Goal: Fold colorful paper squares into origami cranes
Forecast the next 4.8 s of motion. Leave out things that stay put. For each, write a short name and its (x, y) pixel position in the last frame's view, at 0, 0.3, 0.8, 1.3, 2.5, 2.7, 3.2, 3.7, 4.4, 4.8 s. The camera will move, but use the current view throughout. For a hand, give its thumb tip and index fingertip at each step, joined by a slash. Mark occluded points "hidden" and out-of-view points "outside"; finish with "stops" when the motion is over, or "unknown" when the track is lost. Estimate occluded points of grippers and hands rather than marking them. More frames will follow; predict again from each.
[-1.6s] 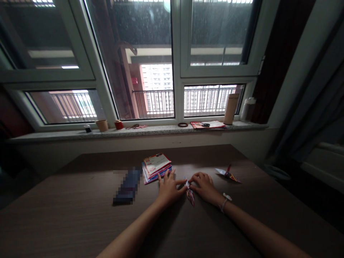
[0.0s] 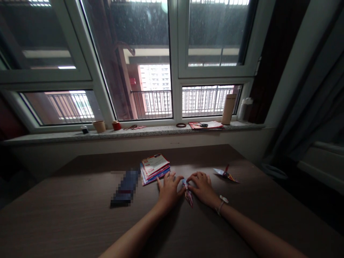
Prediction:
partly folded red and blue origami paper: (188, 192) (188, 192) (188, 193) (189, 191) (186, 182) (186, 181) (184, 184) (189, 190) stops
left hand: (184, 187)/(183, 179) (184, 188)/(183, 186) (185, 189)/(183, 184) (184, 187)/(184, 183) (179, 186)/(180, 177) (179, 186)/(180, 178) (178, 185)/(180, 181) (183, 187)/(182, 181) stops
right hand: (188, 186)/(187, 182) (188, 187)/(187, 182) (188, 186)/(187, 181) (190, 184)/(188, 183) (193, 181)/(192, 182) (193, 181)/(192, 182) (189, 186)/(188, 188) (190, 185)/(189, 186) (189, 185)/(190, 186) (188, 188)/(188, 185)

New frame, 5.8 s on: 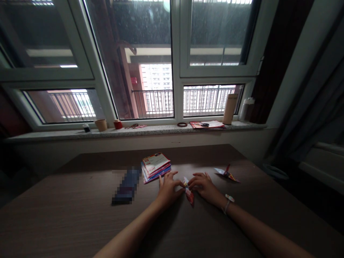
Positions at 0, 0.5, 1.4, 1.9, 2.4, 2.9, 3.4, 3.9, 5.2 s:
partly folded red and blue origami paper: (189, 191) (188, 189) (187, 183) stops
right hand: (192, 188)/(188, 190) (190, 187)/(189, 189) (191, 186)/(190, 188) (189, 185)/(190, 188) (189, 186)/(190, 187) (189, 185)/(191, 188) (189, 186)/(191, 187) (189, 185)/(191, 187) (188, 184)/(189, 182)

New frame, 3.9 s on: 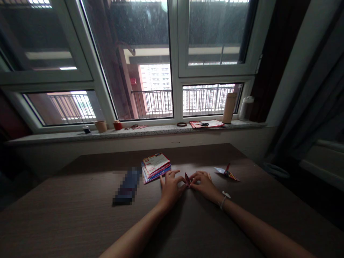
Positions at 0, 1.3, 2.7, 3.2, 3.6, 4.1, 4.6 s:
left hand: (186, 186)/(186, 184) (187, 185)/(187, 183) (188, 187)/(187, 181) (186, 185)/(184, 176) (186, 186)/(186, 180) (185, 185)/(186, 179) (187, 186)/(186, 185)
right hand: (190, 184)/(191, 187) (189, 184)/(189, 182) (188, 186)/(190, 182) stops

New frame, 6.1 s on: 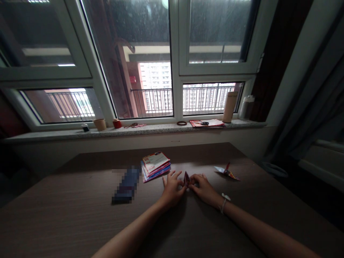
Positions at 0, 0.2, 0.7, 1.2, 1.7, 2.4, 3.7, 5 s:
left hand: (185, 188)/(186, 190) (185, 185)/(185, 186) (184, 182)/(187, 178) (187, 185)/(188, 182) (188, 186)/(188, 186) (187, 186)/(188, 182) (184, 182)/(185, 183) (184, 186)/(186, 186)

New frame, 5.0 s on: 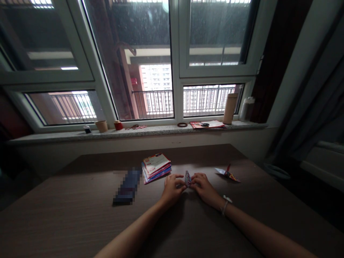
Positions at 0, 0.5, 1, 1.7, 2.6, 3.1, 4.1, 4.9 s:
left hand: (185, 187)/(186, 187) (184, 184)/(185, 185) (185, 184)/(186, 185) (185, 184)/(186, 184) (186, 187)/(186, 185) (187, 185)/(185, 183) (186, 187)/(189, 184) (188, 187)/(187, 179)
right hand: (190, 185)/(189, 188) (190, 183)/(189, 184) (190, 183)/(188, 181) (189, 184)/(190, 184) (191, 182)/(191, 181) (190, 183)/(190, 183) (190, 185)/(190, 185) (189, 185)/(191, 186)

